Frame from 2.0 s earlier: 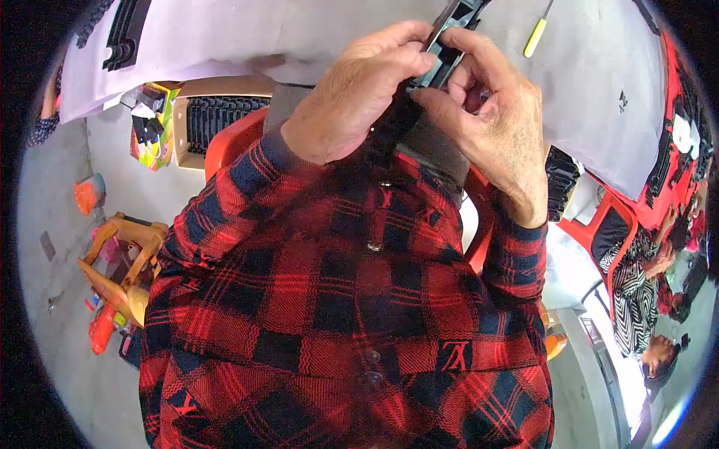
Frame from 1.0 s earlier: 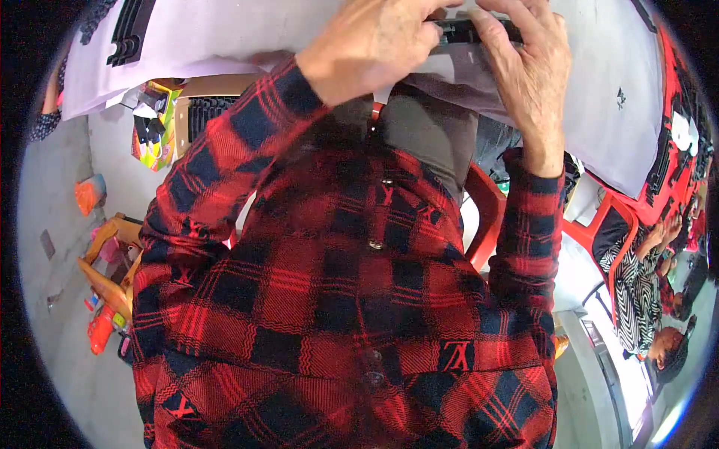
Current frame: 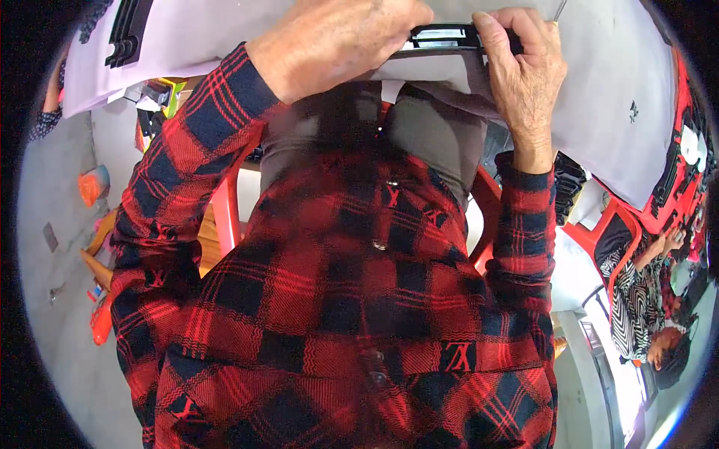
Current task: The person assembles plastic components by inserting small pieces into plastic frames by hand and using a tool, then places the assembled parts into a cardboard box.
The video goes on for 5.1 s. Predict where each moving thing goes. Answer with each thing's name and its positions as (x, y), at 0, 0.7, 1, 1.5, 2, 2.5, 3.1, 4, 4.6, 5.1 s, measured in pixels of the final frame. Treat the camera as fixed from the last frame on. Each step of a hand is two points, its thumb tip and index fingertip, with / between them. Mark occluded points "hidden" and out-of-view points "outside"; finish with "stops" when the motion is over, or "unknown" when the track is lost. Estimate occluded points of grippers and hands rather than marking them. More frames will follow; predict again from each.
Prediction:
black plastic frame with insert: (436, 38) (440, 41) (443, 40) (442, 43) (445, 43) (456, 46) (466, 43) (474, 43) stops
left hand: (408, 29)/(402, 27) (413, 31)/(414, 28) (410, 28)/(409, 26) (405, 34)/(401, 30) (411, 31)/(409, 26) (432, 35)/(426, 29) (445, 26)/(440, 24) (466, 37)/(466, 29) (465, 35)/(465, 28) (464, 31)/(464, 27)
right hand: (476, 17)/(490, 21) (482, 32)/(499, 32) (492, 35)/(501, 31) (487, 33)/(499, 35) (484, 32)/(500, 36) (484, 32)/(500, 37) (482, 29)/(501, 40) (499, 39)/(504, 35) (490, 38)/(497, 35) (486, 36)/(495, 34)

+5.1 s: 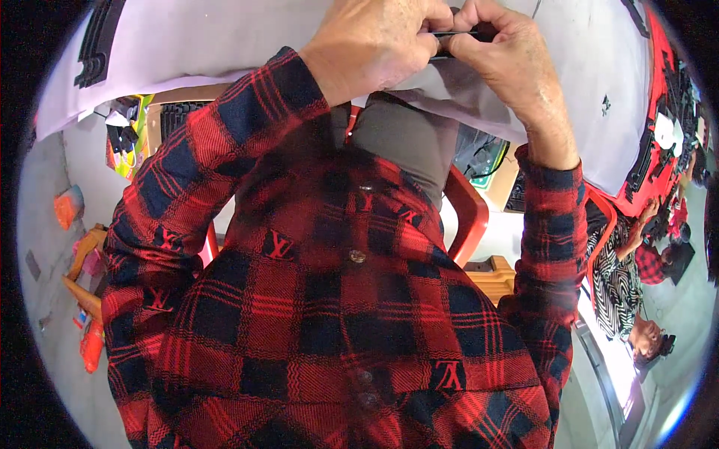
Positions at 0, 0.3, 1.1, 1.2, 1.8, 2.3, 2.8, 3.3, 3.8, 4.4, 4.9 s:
black plastic frame with insert: (443, 45) (442, 45) (434, 49) (431, 53) (432, 48) (434, 51) (443, 57) (436, 60) (438, 52) (443, 52) (444, 56)
left hand: (435, 36)/(434, 31) (431, 34)/(438, 29) (436, 40)/(441, 29) (437, 36)/(442, 28) (428, 44)/(442, 27) (429, 44)/(444, 32) (430, 52)/(443, 45) (432, 56)/(446, 49) (435, 45)/(444, 33) stops
right hand: (458, 39)/(466, 37) (455, 38)/(465, 37) (438, 35)/(459, 39) (434, 38)/(453, 39) (444, 40)/(454, 29) (442, 40)/(453, 29) (447, 40)/(437, 21) (443, 53)/(428, 27) (450, 40)/(436, 13) (453, 47)/(444, 21) (455, 44)/(440, 21)

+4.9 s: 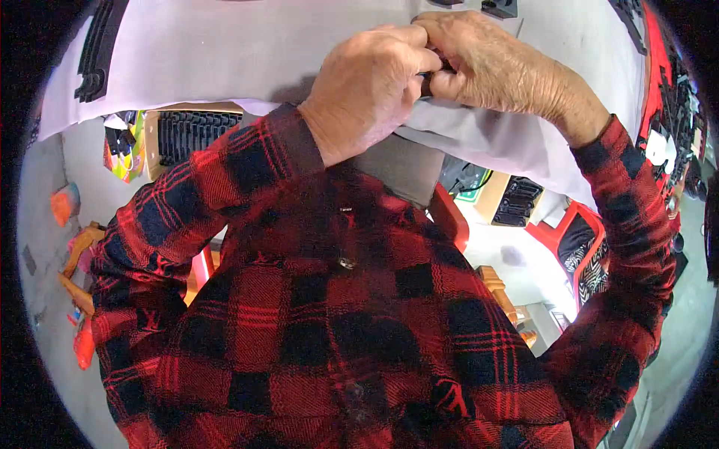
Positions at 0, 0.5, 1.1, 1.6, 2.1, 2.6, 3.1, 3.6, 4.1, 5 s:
black plastic frame with insert: (426, 85) (423, 92) (431, 79) (425, 82) (433, 80) (434, 80) (427, 82) (409, 83) (401, 82) (392, 82)
left hand: (413, 74)/(429, 65) (418, 80)/(428, 78) (414, 73)/(429, 56) (410, 75)/(429, 56) (420, 70)/(443, 52) (419, 76)/(439, 61) (412, 73)/(436, 55) (400, 64)/(406, 47) (374, 106)/(380, 59) (365, 109)/(375, 61)
right hand: (437, 74)/(425, 49) (425, 77)/(418, 60) (470, 86)/(457, 59) (450, 79)/(453, 58) (441, 75)/(441, 61) (445, 76)/(440, 61) (439, 73)/(440, 61) (497, 74)/(487, 54) (448, 99)/(446, 73) (416, 111)/(420, 72)

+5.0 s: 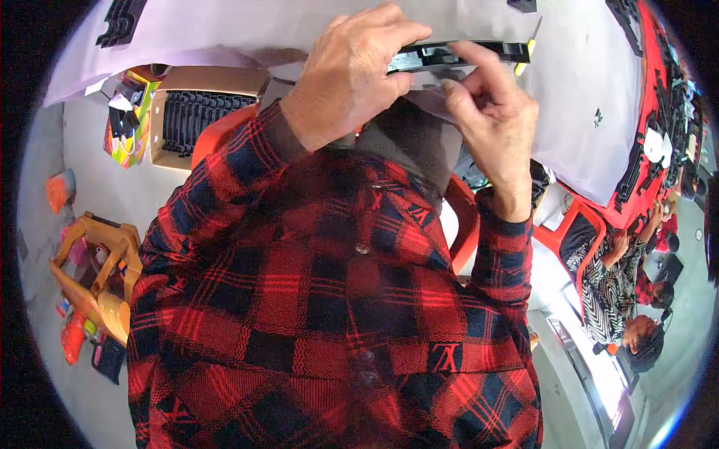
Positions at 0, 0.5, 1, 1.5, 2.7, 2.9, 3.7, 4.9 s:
black plastic frame with insert: (433, 55) (432, 55) (431, 56) (418, 59) (390, 49) outside outside outside
left hand: (408, 74)/(421, 33) (408, 75)/(420, 35) (408, 76)/(423, 37) (414, 71)/(435, 17) (363, 79)/(363, 37) (256, 27)/outside outside (477, 91)/(466, 89)
right hand: (451, 85)/(457, 50) (442, 95)/(436, 57) (449, 80)/(452, 57) (440, 47)/(457, 34) (518, 45)/(525, 48) (475, 52)/(480, 53) (448, 54)/(452, 51) (421, 68)/(415, 70)

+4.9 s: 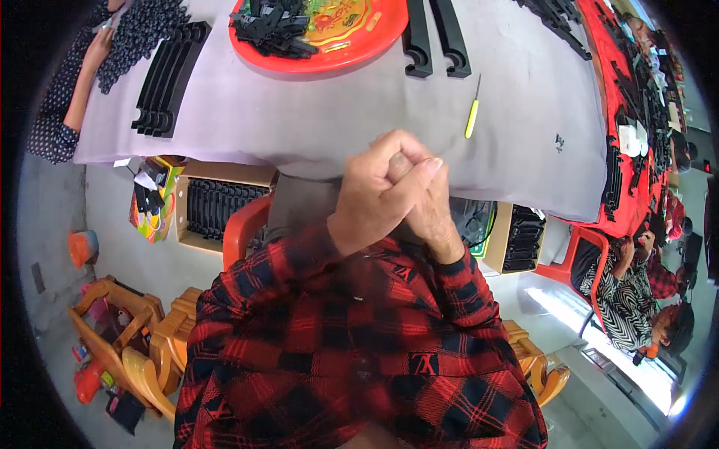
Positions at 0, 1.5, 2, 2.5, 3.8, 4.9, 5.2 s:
black plastic frame: (417, 28) (417, 28) (417, 28) (417, 28) (370, 122) stops
small translucent green piece: hidden hidden hidden hidden hidden (369, 23) (465, 78)
left hand: (428, 164)/(419, 165) (387, 239)/(382, 232) (403, 236)/(402, 218) (344, 175)/(349, 166) (343, 137)/(326, 75) (343, 135)/(338, 109) (340, 135)/(338, 111)
right hand: (385, 155)/(383, 157) (384, 221)/(370, 191) (379, 223)/(358, 194) (431, 179)/(434, 157) (417, 128)/(411, 118) (377, 20)/(383, 30) (468, 80)/(459, 67)

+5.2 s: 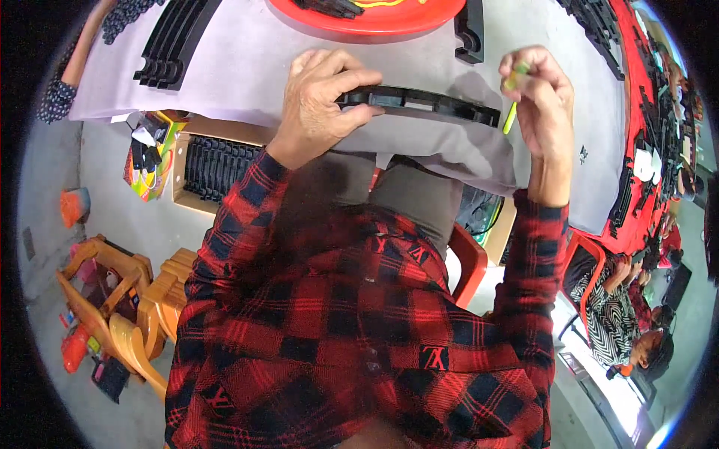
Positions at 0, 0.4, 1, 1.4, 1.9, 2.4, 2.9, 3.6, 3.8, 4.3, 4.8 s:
black plastic frame: (411, 100) (408, 101) (443, 97) (396, 85) (422, 105) (446, 79) (440, 85) (425, 112) (430, 112) (421, 109) (421, 109)
small translucent green piece: (516, 76) (492, 118) (463, 167) (463, 167) (482, 160) (495, 159) (493, 160) (480, 156) (462, 163) (402, 195) (414, 180)
left hand: (372, 108)/(374, 82) (373, 113)/(377, 83) (423, 112)/(429, 80) (416, 94)/(404, 71) (429, 93)/(422, 113) (432, 82)/(436, 60) (404, 79)/(433, 62) (390, 117)/(405, 94) (388, 124)/(410, 91) (409, 167)/(411, 141) (411, 162)/(405, 155)
right hand: (517, 78)/(512, 64) (495, 114)/(494, 96) (461, 162)/(458, 147) (463, 162)/(459, 148) (491, 151)/(491, 137) (503, 151)/(502, 140) (500, 152)/(503, 138) (487, 151)/(489, 137) (467, 157)/(467, 143) (408, 184)/(409, 176) (427, 174)/(425, 167)

